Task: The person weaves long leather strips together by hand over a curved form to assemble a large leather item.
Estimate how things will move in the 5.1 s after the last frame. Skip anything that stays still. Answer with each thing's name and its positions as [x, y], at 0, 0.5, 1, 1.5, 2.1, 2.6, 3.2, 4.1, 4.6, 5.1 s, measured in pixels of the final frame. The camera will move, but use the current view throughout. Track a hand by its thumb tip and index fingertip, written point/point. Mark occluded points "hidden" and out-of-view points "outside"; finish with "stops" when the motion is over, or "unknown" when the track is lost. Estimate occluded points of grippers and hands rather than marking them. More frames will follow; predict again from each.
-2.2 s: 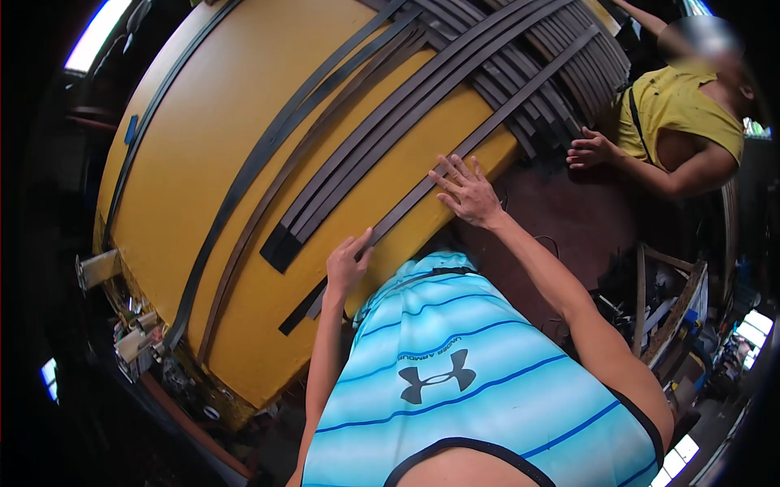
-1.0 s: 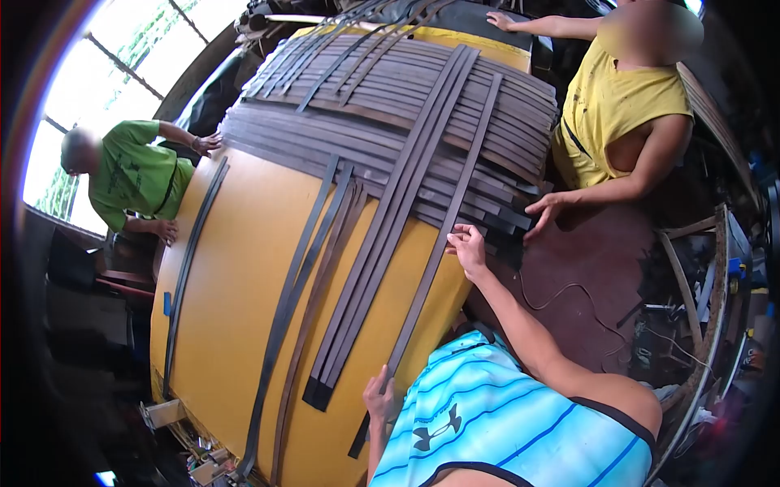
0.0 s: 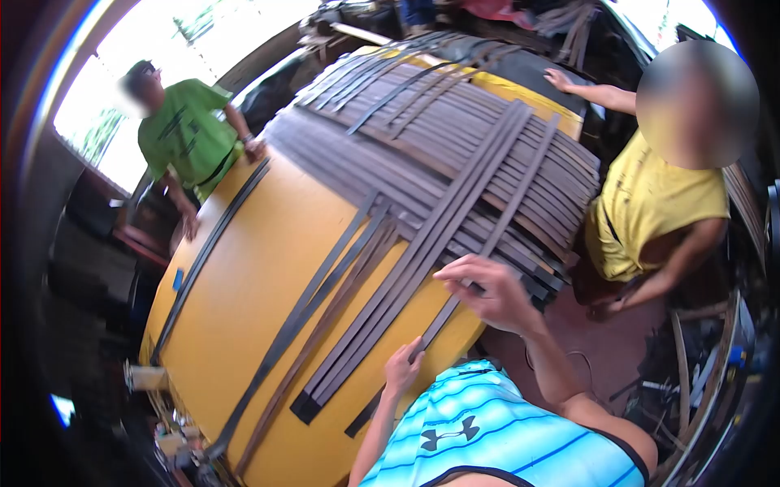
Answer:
long brown leather strip with black end: [469, 279] [460, 290] [465, 282] [470, 276] [475, 267] [475, 268] [462, 288] [453, 300] stops
right hand: [450, 287]/[439, 276] outside [325, 402]/[303, 383] [546, 299]/[527, 274] [442, 387]/[444, 381] [437, 399]/[444, 402] [444, 427]/[454, 419] [431, 412]/[437, 403] [476, 405]/[486, 396] [461, 404]/[469, 398]

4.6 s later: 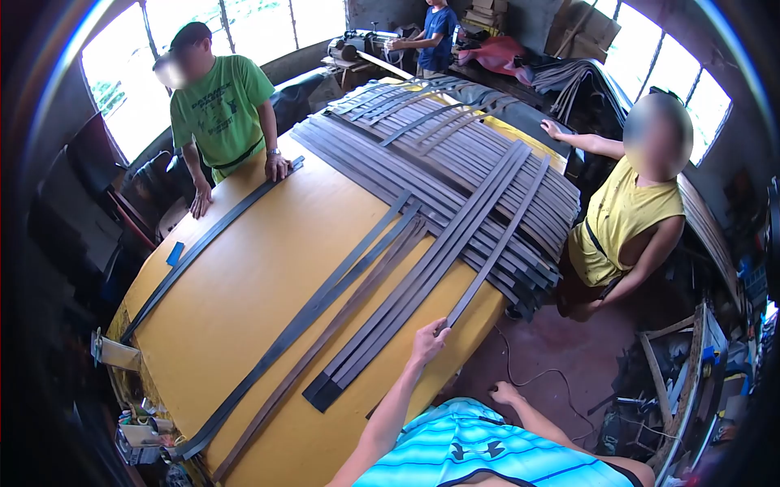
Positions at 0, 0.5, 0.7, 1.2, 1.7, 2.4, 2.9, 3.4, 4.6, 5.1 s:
long brown leather strip with black end: [478, 281] [477, 282] [477, 281] [477, 282] [479, 280] [478, 281] [479, 281] [478, 281] [471, 288] [466, 294]
left hand: [449, 329]/[445, 319] [449, 330]/[444, 320] [449, 330]/[444, 320] [449, 331]/[445, 319] [449, 330]/[444, 319] [449, 331]/[444, 320] [448, 332]/[444, 321] [448, 332]/[444, 320] [447, 348]/[443, 324] [424, 368]/[418, 357]
right hand: [486, 394]/[491, 388] [474, 392]/[479, 388] [478, 396]/[483, 392] [480, 392]/[484, 387] [479, 392]/[485, 387] [478, 394]/[484, 391] [482, 342]/[480, 334] [499, 233]/[492, 223] [458, 314]/[452, 312] [458, 316]/[451, 313]

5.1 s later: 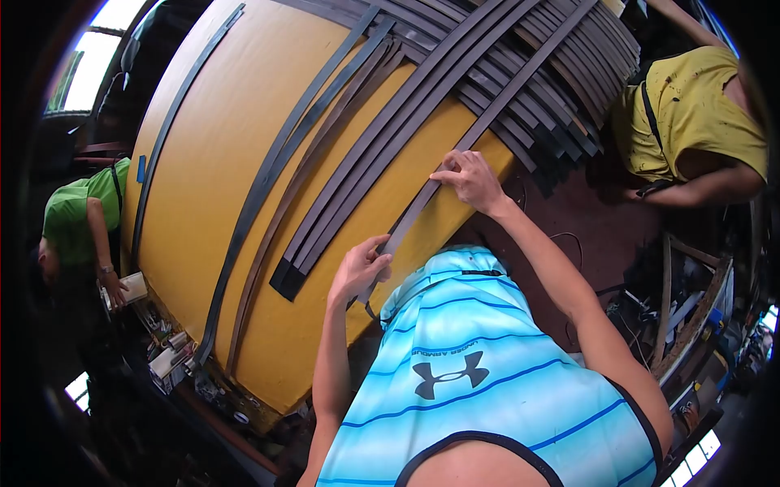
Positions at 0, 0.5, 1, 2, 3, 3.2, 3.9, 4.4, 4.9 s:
long brown leather strip with black end: [458, 151] [453, 160] [450, 164] [442, 169] [434, 179] [434, 180] [428, 187] stops
left hand: [390, 258]/[387, 238] [380, 273]/[378, 265] [416, 242]/[420, 237] [364, 275]/[368, 257] stops
right hand: [444, 182]/[434, 177] [444, 192]/[438, 171] [426, 206]/[450, 155] [431, 195]/[422, 191] [425, 203]/[419, 198] [424, 202]/[418, 197] [417, 213]/[410, 210] [414, 218]/[406, 214] [404, 231]/[396, 226]

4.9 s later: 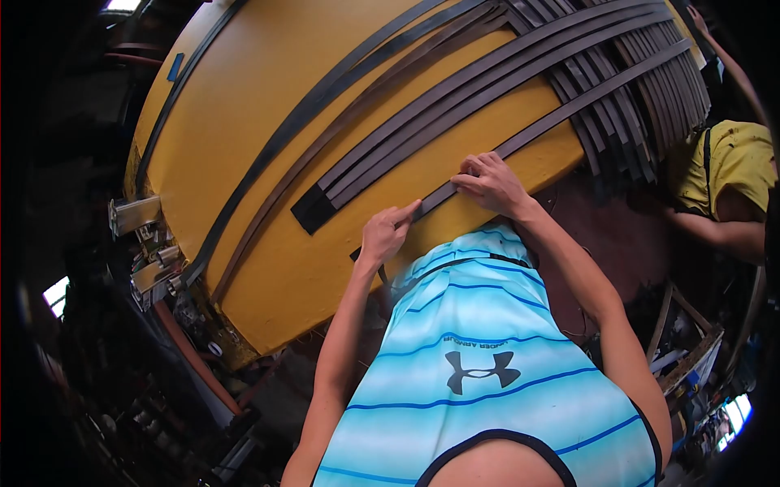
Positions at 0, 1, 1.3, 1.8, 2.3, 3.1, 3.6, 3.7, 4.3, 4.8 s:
long brown leather strip with black end: [495, 155] [493, 158] [487, 162] [480, 167] [478, 168] [474, 170] [468, 175] stops
left hand: [408, 220]/[420, 204] [408, 221]/[420, 203] [408, 227]/[412, 203] [393, 242]/[396, 226] [390, 240]/[396, 226] [391, 239]/[398, 225] [389, 241]/[398, 227] [390, 241]/[398, 227] [384, 243]/[387, 235] [384, 243]/[388, 233]
right hand: [463, 190]/[457, 182] [444, 201]/[439, 196] [440, 202]/[438, 199] [438, 205]/[432, 201] [431, 214]/[421, 206] [415, 221]/[407, 215] [409, 226]/[403, 220] [409, 225]/[403, 220] [409, 225]/[403, 221] [403, 232]/[394, 226]

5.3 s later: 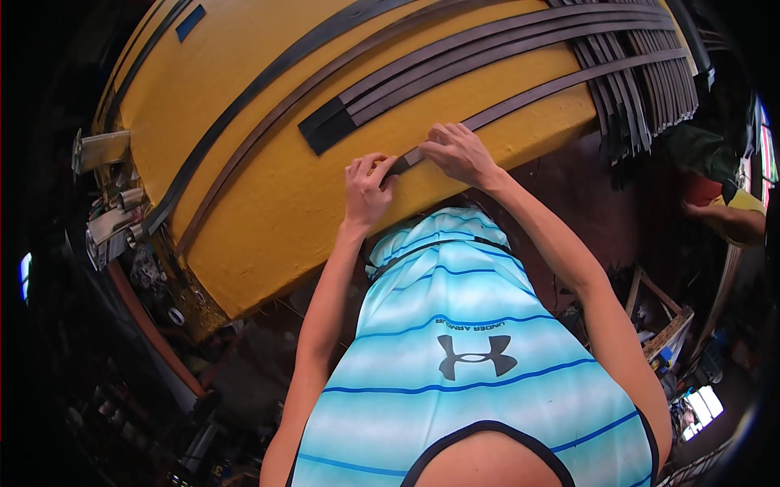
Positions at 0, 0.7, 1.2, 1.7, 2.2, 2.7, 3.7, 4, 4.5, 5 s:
long brown leather strip with black end: [506, 107] [494, 112] [491, 114] [484, 117] [387, 163] [368, 178] [489, 120] [498, 126] [563, 110] [637, 21]
left hand: [394, 179]/[396, 162] [388, 183]/[381, 166] [387, 182]/[381, 167] [383, 178]/[377, 165] [240, 259]/[233, 256] [294, 246]/[273, 234] [321, 222]/[312, 202] [315, 244]/[313, 241] [291, 240]/[292, 242] [380, 111]/[377, 110]
right hand: [430, 156]/[422, 148] [424, 161]/[413, 152] [429, 164]/[413, 155] [438, 176]/[404, 163] [403, 186]/[386, 161] [401, 187]/[384, 163] [410, 184]/[410, 161] [410, 177]/[400, 183] [666, 84]/[661, 75] unknown

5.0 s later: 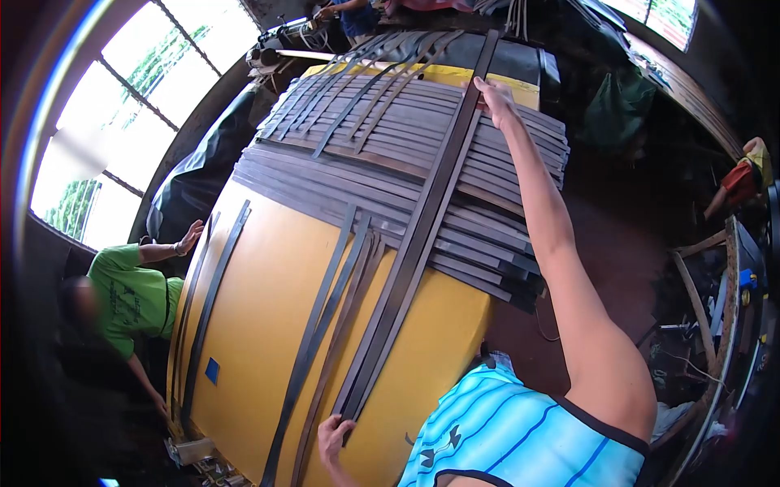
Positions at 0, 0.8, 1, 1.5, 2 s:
long brown leather strip with black end: [425, 223] [422, 237] [419, 245] [408, 274] [385, 329]
left hand: [350, 421]/[350, 421] [372, 381]/[366, 370] [375, 386]/[363, 373] [370, 386]/[359, 373] [328, 447]/[320, 444]
right hand: [476, 77]/[469, 84] [466, 141]/[473, 137] [464, 148]/[469, 142] [452, 246]/[449, 240] [418, 359]/[415, 356]

